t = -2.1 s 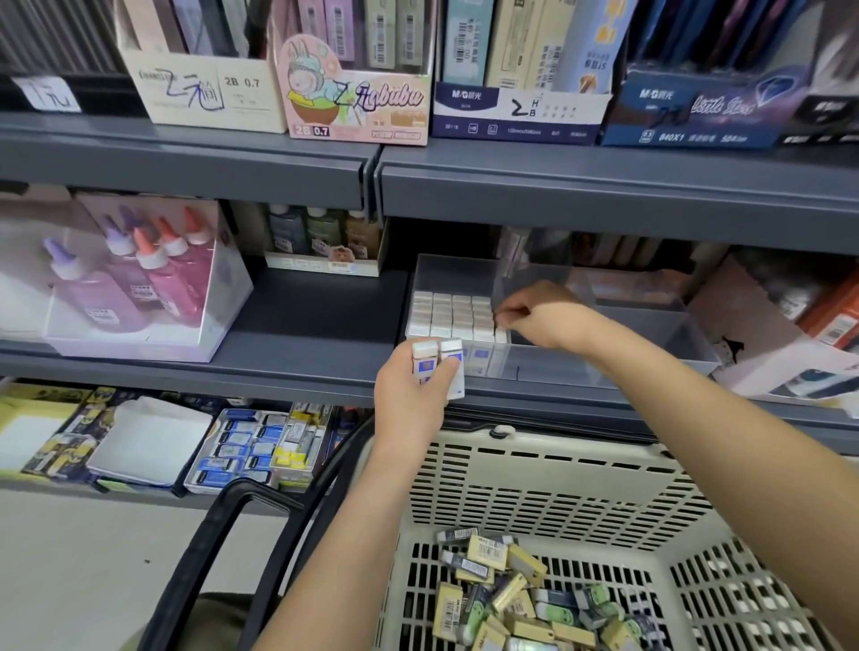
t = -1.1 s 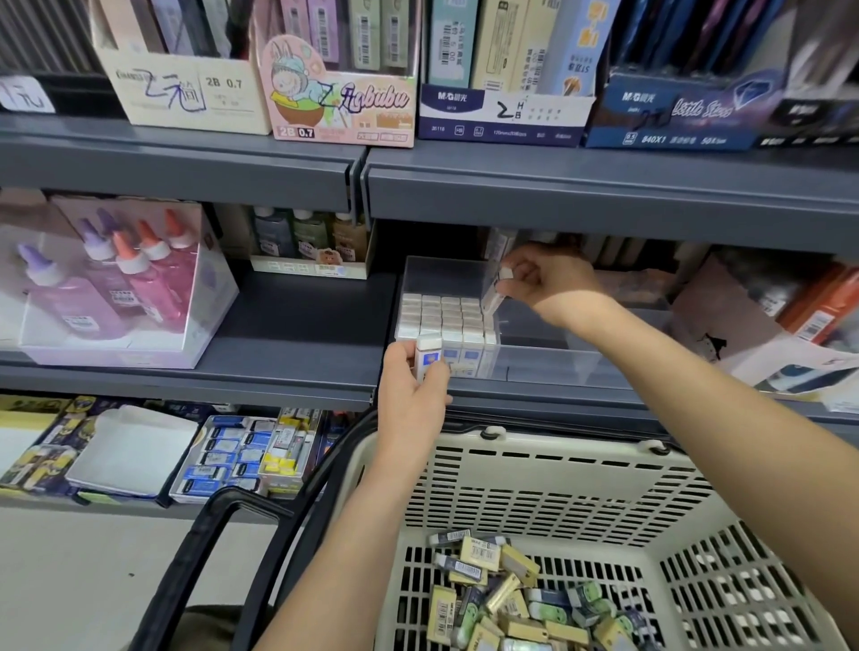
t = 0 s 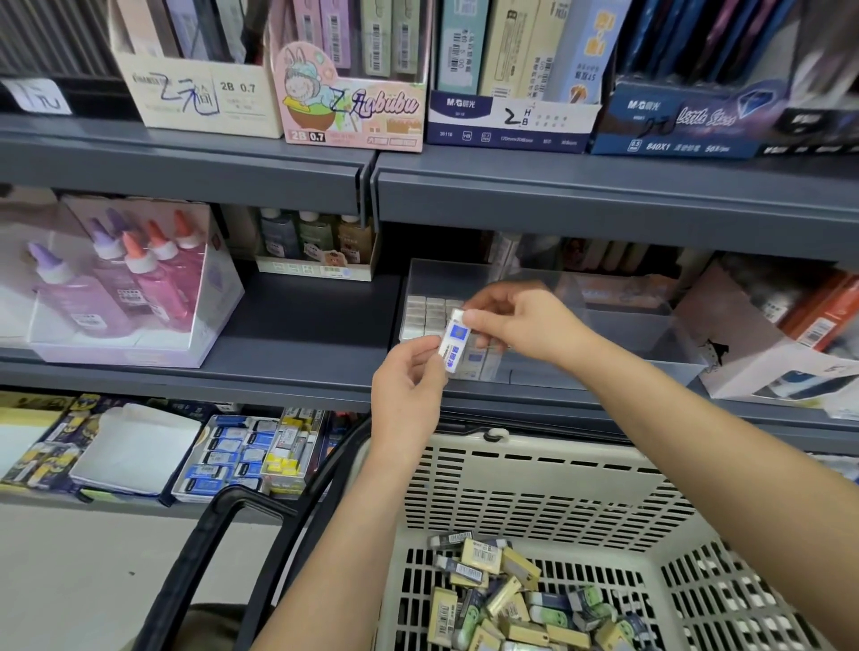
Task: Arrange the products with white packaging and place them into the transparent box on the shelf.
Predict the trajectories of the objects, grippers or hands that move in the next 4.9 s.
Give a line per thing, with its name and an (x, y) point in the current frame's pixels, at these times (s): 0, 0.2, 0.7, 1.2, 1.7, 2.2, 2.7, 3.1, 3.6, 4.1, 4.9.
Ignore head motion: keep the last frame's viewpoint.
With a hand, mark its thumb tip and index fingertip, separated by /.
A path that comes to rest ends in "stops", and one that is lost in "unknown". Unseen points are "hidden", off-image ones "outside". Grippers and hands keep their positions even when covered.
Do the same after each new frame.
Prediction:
white eraser with blue label: (455, 341) (447, 280) (416, 296) stops
white eraser with blue label: hidden hidden hidden hidden hidden hidden hidden hidden outside outside (587, 601)
left hand: (438, 354)/(444, 337) (405, 349)/(401, 327) (416, 357)/(401, 330) (413, 360)/(393, 332) (610, 572)/(616, 568) outside outside outside outside outside (612, 647)/(610, 627)
right hand: (460, 316)/(461, 317) (464, 261)/(463, 265) (425, 284)/(416, 291) (486, 294)/(464, 279) (657, 571)/(635, 542) (670, 578)/(657, 573) (678, 569)/(664, 564) (678, 572)/(667, 565) (677, 576)/(667, 565) (677, 583)/(668, 570) outside/(628, 644)

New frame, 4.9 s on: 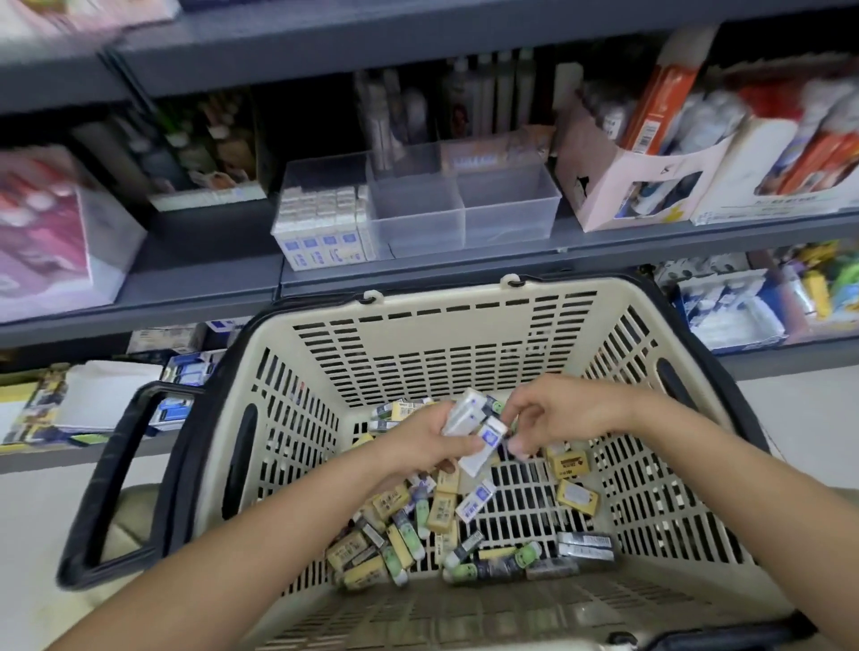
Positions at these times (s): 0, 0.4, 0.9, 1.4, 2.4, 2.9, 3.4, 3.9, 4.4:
white eraser with blue label: (483, 446) (441, 349) (388, 273) (322, 162) (274, 182) (274, 182) (274, 182) hidden hidden
white eraser with blue label: hidden hidden (345, 271) (260, 231) (265, 226) (291, 168) (299, 163) (300, 186) (254, 170)
white eraser with blue label: (464, 412) (406, 325) (339, 270) (256, 229) (244, 234) (244, 221) (251, 223) (280, 221) (274, 214)
left hand: (484, 440)/(483, 427) (430, 341)/(434, 334) (374, 282)/(365, 271) (275, 224)/(276, 229) (262, 223)/(267, 228) (250, 215)/(270, 220) (257, 233)/(274, 244) (257, 231)/(249, 219) (255, 216)/(242, 206)
right hand: (500, 441)/(497, 435) (447, 331)/(439, 327) (393, 260)/(380, 257) (325, 140)/(322, 141) (264, 210)/(262, 200) (294, 175)/(286, 170) (303, 147)/(310, 152) (303, 175)/(316, 191) (267, 219)/(267, 210)

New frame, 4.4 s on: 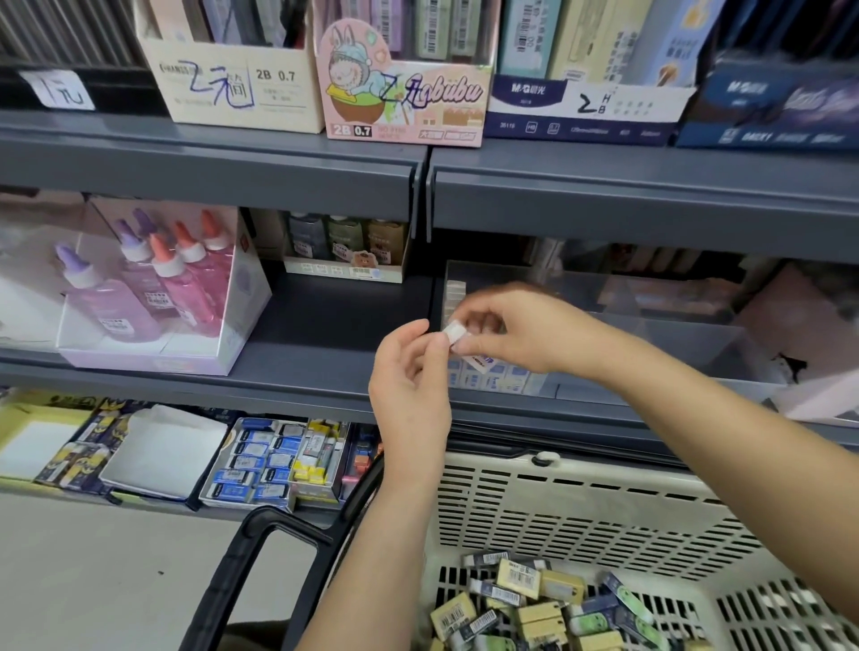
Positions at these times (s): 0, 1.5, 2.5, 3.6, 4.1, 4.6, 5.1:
white eraser with blue label: (458, 336) (457, 283) stops
white eraser with blue label: hidden hidden outside outside (718, 650) (742, 631) (743, 638)
left hand: (441, 336)/(429, 321) (618, 494)/(640, 495) outside outside outside outside outside
right hand: (450, 340)/(453, 330) (722, 571)/(687, 533) (784, 645)/(755, 626) outside outside/(714, 627) (753, 632)/(743, 614) (750, 638)/(741, 621)

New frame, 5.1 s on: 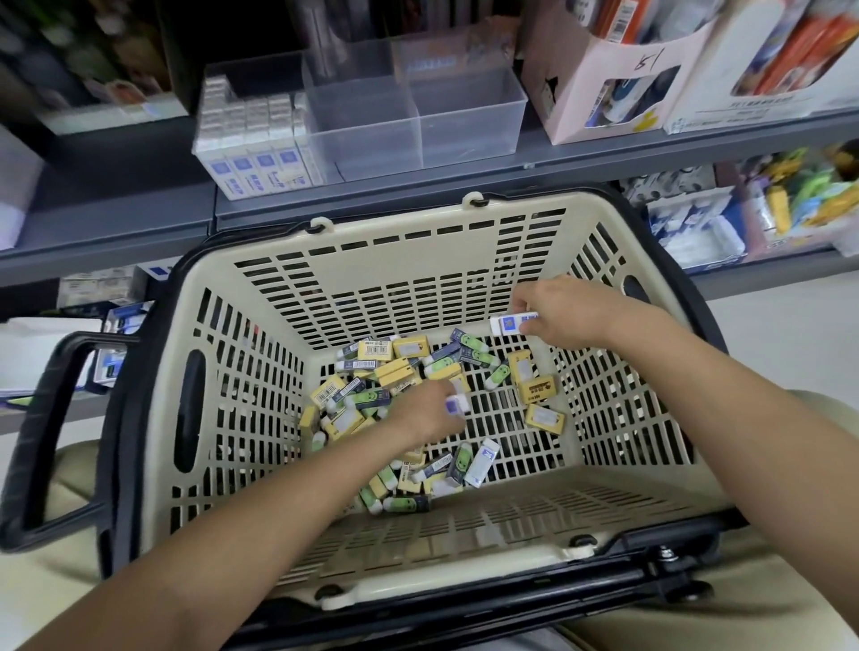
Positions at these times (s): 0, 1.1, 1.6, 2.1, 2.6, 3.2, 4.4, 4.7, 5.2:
white eraser with blue label: (514, 323) (431, 309) (324, 289) (324, 280) (326, 280) (292, 196) (187, 154) (189, 155) (221, 155)
white eraser with blue label: (458, 403) (384, 334) (307, 299) (304, 293) (308, 291) (268, 209) (172, 168) (172, 167) (198, 170)
white eraser with blue label: hidden hidden (280, 267) (279, 264) (288, 268) (250, 188) (158, 160) (159, 160) (175, 161)
white eraser with blue label: hidden hidden hidden hidden (395, 338) (315, 187) (246, 65) (222, 80) hidden
left hand: (464, 421)/(455, 410) (416, 323)/(414, 318) (323, 263)/(322, 261) (323, 256)/(325, 257) (342, 275)/(328, 265) (308, 200)/(299, 181) (199, 157)/(177, 146) (200, 157)/(179, 147) (213, 151)/(195, 142)
right hand: (516, 321)/(515, 314) (424, 326)/(425, 319) (394, 411)/(376, 413) (416, 423)/(409, 410) (399, 353)/(400, 345) (317, 182)/(306, 158) (239, 37)/(266, 58) (224, 66)/(230, 76) (175, 102)/(180, 114)

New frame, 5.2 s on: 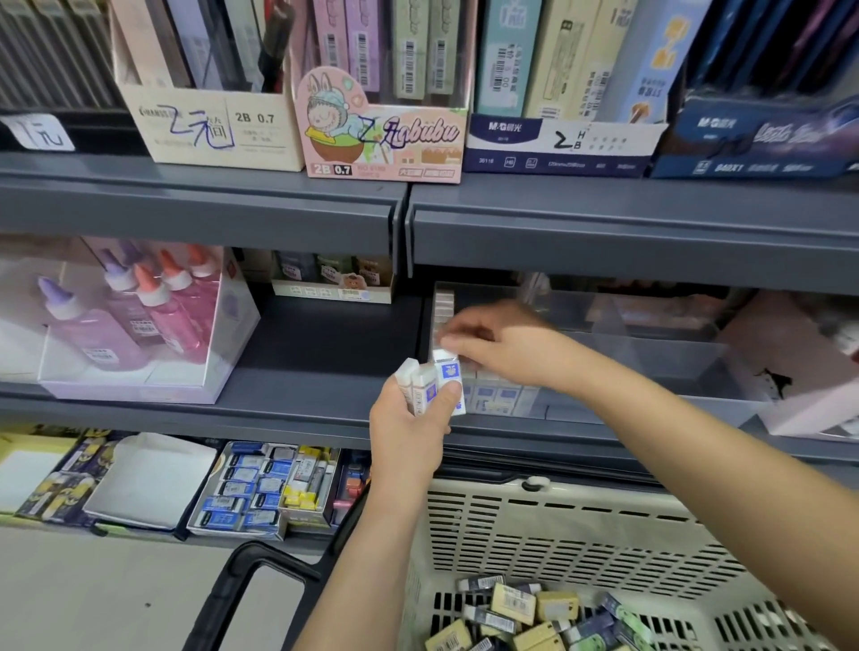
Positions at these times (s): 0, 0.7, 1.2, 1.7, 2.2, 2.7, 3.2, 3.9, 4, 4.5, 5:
white eraser with blue label: (450, 380) (476, 291) (451, 285) (444, 289) hidden hidden hidden hidden hidden hidden hidden
white eraser with blue label: (424, 389) (408, 388) (409, 385) (425, 388) (446, 413) (456, 409) (480, 303) hidden hidden hidden hidden
white eraser with blue label: (407, 376) (391, 376) (393, 376) (410, 375) (424, 376) (436, 388) (430, 377) (438, 378) (446, 378) (466, 309) (464, 318)
left hand: (451, 381)/(425, 358) (428, 375)/(427, 378) (430, 373)/(427, 377) (454, 386)/(442, 382) (451, 392)/(452, 377) (470, 388)/(463, 379) (437, 382)/(451, 374) (439, 384)/(431, 347) (447, 383)/(433, 350) (437, 390)/(425, 356) (434, 391)/(425, 360)
right hand: (437, 337)/(435, 345) (486, 271)/(486, 288) (457, 274)/(453, 276) (461, 291)/(451, 288) (460, 364)/(463, 376) (462, 381)/(454, 382) (486, 288)/(482, 290) (433, 345)/(437, 352) (437, 359)/(443, 362) (468, 296)/(462, 299) (473, 302)/(462, 300)

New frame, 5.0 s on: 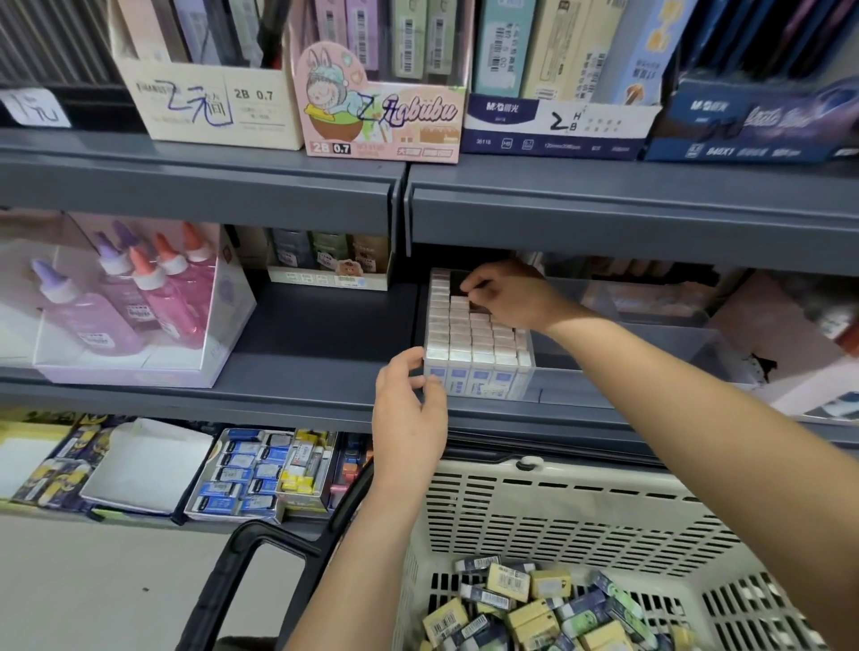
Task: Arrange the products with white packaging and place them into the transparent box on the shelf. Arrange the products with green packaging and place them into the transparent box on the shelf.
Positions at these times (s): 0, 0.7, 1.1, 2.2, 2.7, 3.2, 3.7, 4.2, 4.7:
bunch of green and black erasers: hidden hidden hidden (519, 592) (552, 603) (520, 597) (504, 608) (522, 616) (531, 625)
left hand: (430, 374)/(421, 344) (556, 537)/(568, 526) (536, 630)/(528, 593) (521, 599)/(513, 575) (562, 598)/(568, 593) (532, 593)/(534, 582) (530, 618)/(526, 592) (555, 612)/(531, 594) (561, 626)/(553, 613)
right hand: (468, 288)/(458, 287) (619, 603)/(608, 599) outside/(567, 614) outside/(601, 636) (562, 615)/(573, 613) (560, 638)/(558, 620) (581, 623)/(595, 623) (635, 621)/(625, 593) outside/(620, 617)

